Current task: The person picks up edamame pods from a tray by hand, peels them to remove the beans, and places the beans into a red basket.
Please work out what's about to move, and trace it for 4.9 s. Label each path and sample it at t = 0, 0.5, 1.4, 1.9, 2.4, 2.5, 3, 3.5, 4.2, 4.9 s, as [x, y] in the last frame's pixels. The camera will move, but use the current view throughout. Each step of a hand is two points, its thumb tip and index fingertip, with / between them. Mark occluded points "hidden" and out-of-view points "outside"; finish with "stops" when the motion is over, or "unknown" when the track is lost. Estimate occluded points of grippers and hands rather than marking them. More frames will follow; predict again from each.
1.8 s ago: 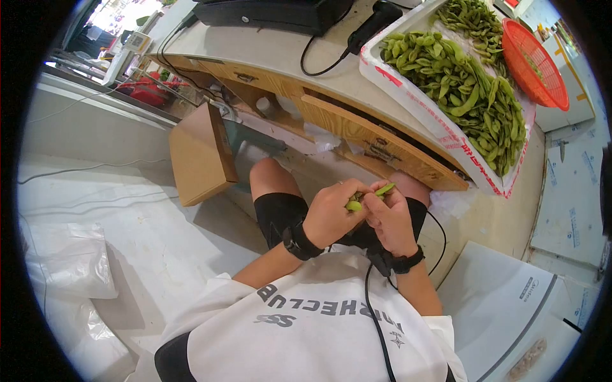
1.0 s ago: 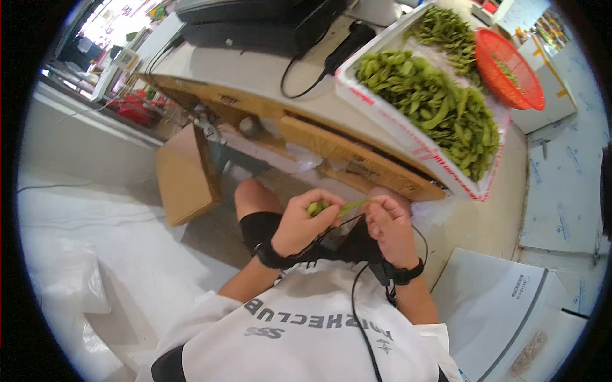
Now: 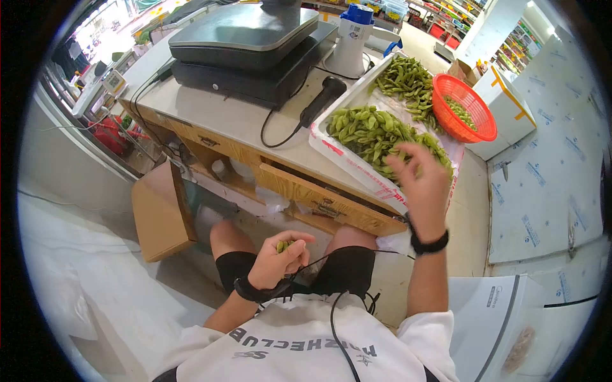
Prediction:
handful of green edamame pods: [283, 245] [298, 251] [293, 248] [294, 249] [306, 258] [302, 253] [302, 244] [334, 253] [360, 257] [305, 248]
green edamame pod: hidden hidden [321, 241] [320, 249] [322, 245] [321, 245] [328, 248] [354, 254] [379, 259] [334, 254]
handful of shelled green beans: hidden [330, 252] [337, 249] [341, 248] [341, 247] [341, 249] [348, 251] [373, 261] [393, 258] [359, 250]
left hand: [301, 242]/[310, 240] [309, 240]/[319, 235] [316, 247]/[316, 242] [315, 251]/[314, 251] [317, 254]/[315, 244] [317, 253]/[315, 245] [322, 245]/[321, 239] [349, 253]/[343, 248] [375, 255]/[370, 250] [324, 247]/[321, 240]
right hand: [389, 163]/[400, 152] [308, 252]/[309, 249] [330, 240]/[327, 239] [327, 246]/[326, 248] [328, 243]/[328, 245] [326, 245]/[326, 247] [335, 249]/[336, 251] [355, 260]/[355, 246] [398, 247]/[388, 250] [342, 246]/[340, 247]

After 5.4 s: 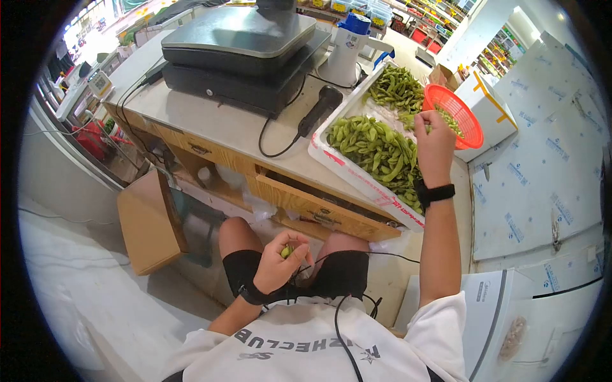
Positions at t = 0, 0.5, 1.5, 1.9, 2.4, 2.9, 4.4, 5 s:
handful of green edamame pods: [286, 251] [282, 243] [294, 245] [296, 249] [296, 247] [298, 249] [300, 252] [295, 248]
handful of shelled green beans: [428, 127] hidden hidden hidden hidden [342, 250] [334, 250] [333, 266]
left hand: [305, 248]/[306, 243] [300, 234]/[301, 237] [313, 243]/[316, 241] [318, 248]/[317, 244] [315, 250]/[316, 249] [318, 247]/[319, 243] [316, 252]/[316, 250] [310, 241]/[309, 235]
right hand: [418, 115]/[421, 119] [358, 208]/[354, 210] [337, 241]/[332, 237] [328, 246]/[324, 244] [328, 247]/[327, 249] [328, 247]/[329, 249] [325, 248]/[326, 251] [331, 248]/[324, 253]

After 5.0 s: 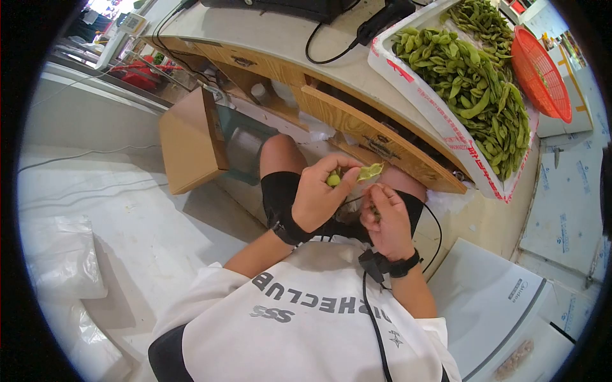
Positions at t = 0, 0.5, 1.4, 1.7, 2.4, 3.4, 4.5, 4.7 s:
handful of green edamame pods: [333, 179] [344, 194] [327, 179] [339, 188] [328, 190] [327, 181] [328, 179] [334, 181]
handful of shelled green beans: [376, 211] [367, 203] [379, 213] [388, 204] hidden [553, 67] hidden hidden
left hand: [353, 173]/[354, 165] [362, 181]/[364, 165] [349, 170]/[353, 158] [365, 180]/[370, 160] [356, 183]/[365, 170] [353, 179]/[358, 177] [351, 179]/[357, 177] [356, 178]/[365, 180]
right hand: [379, 188]/[368, 191] [374, 181]/[361, 192] [384, 188]/[371, 195] [377, 196]/[366, 186] [526, 76]/[525, 98] [550, 54]/[547, 60] [518, 43]/[508, 58] [549, 79]/[541, 71]

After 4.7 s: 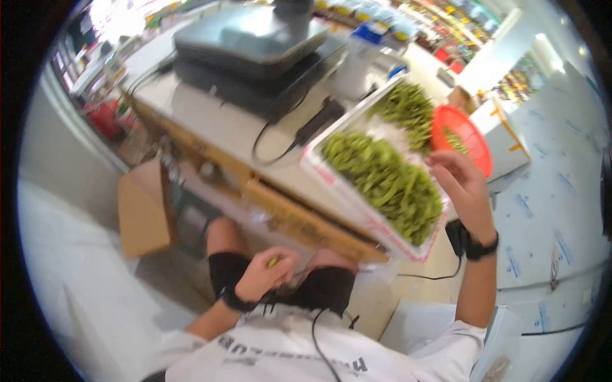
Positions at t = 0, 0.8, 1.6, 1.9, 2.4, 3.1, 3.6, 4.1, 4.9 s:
handful of green edamame pods: [274, 262] [288, 275] [279, 258] [275, 253] [277, 262] [276, 265] [286, 276] [276, 265] [283, 270]
left hand: [290, 259]/[298, 260] [293, 256]/[307, 262] [286, 251]/[287, 245] [284, 247]/[285, 243] [296, 264]/[297, 263] [296, 264]/[296, 265] [297, 273]/[298, 264] [293, 264]/[296, 266] [297, 270]/[298, 270]
right hand: [439, 167]/[434, 161] [298, 284]/[299, 263] [287, 274]/[291, 258] [284, 271]/[287, 263] [309, 264]/[309, 253] [305, 266]/[304, 266] stops

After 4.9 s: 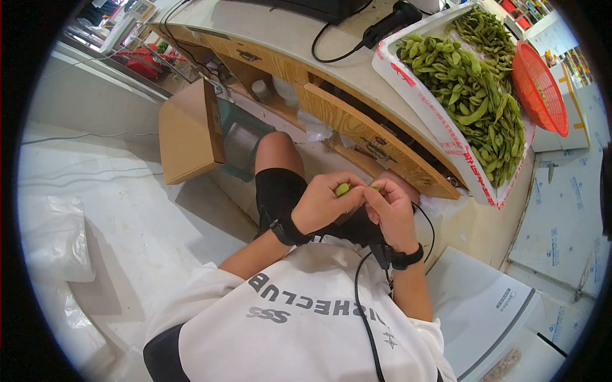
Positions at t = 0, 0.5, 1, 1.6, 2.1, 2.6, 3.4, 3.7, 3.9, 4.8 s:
handful of green edamame pods: [342, 189] [345, 192] [332, 183] [337, 197] [346, 203] [353, 180] [412, 124] [366, 200] [357, 202] [352, 192]
green edamame pod: [373, 189] [369, 190] [360, 183] [362, 189] [366, 196] [385, 183] hidden hidden hidden hidden
left hand: [360, 191]/[360, 191] [363, 193]/[357, 184] [351, 182]/[343, 175] [356, 190]/[350, 183] [364, 198]/[357, 188] [371, 177]/[369, 167] [438, 127]/[430, 132] [382, 183]/[384, 197] [373, 178]/[379, 191] [372, 190]/[374, 205]
right hand: [370, 192]/[369, 193] [371, 193]/[366, 193] [394, 186]/[386, 182] [367, 193]/[361, 180] [375, 191]/[371, 190] [423, 185]/[410, 198] [421, 203]/[414, 205] [381, 204]/[379, 195] [369, 206]/[365, 203] [398, 196]/[395, 196]

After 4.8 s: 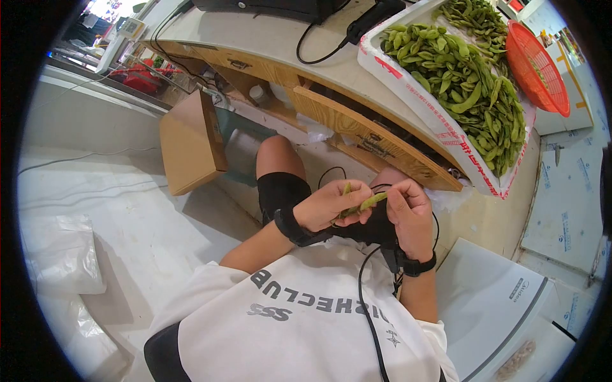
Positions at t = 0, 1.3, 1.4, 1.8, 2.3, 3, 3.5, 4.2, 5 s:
handful of green edamame pods: [346, 192] [351, 182] [352, 183] [354, 192] [348, 185] [346, 186] [344, 188] [327, 185] [335, 193]
green edamame pod: [371, 201] [380, 182] [381, 179] [381, 185] [374, 185] [378, 192] [374, 199] hidden hidden
left hand: [366, 189]/[369, 204] [368, 189]/[368, 187] [370, 191]/[370, 184] [371, 199]/[372, 186] [365, 186]/[370, 186] [364, 187]/[371, 192] [364, 188]/[371, 198] [349, 184]/[362, 193] [348, 172]/[368, 193]
right hand: [393, 193]/[390, 194] [377, 192]/[377, 192] [381, 189]/[381, 190] [381, 193]/[379, 195] [377, 188]/[377, 192] [378, 198]/[375, 201] [387, 197]/[388, 193] [454, 99]/[463, 105] [350, 202]/[346, 186]

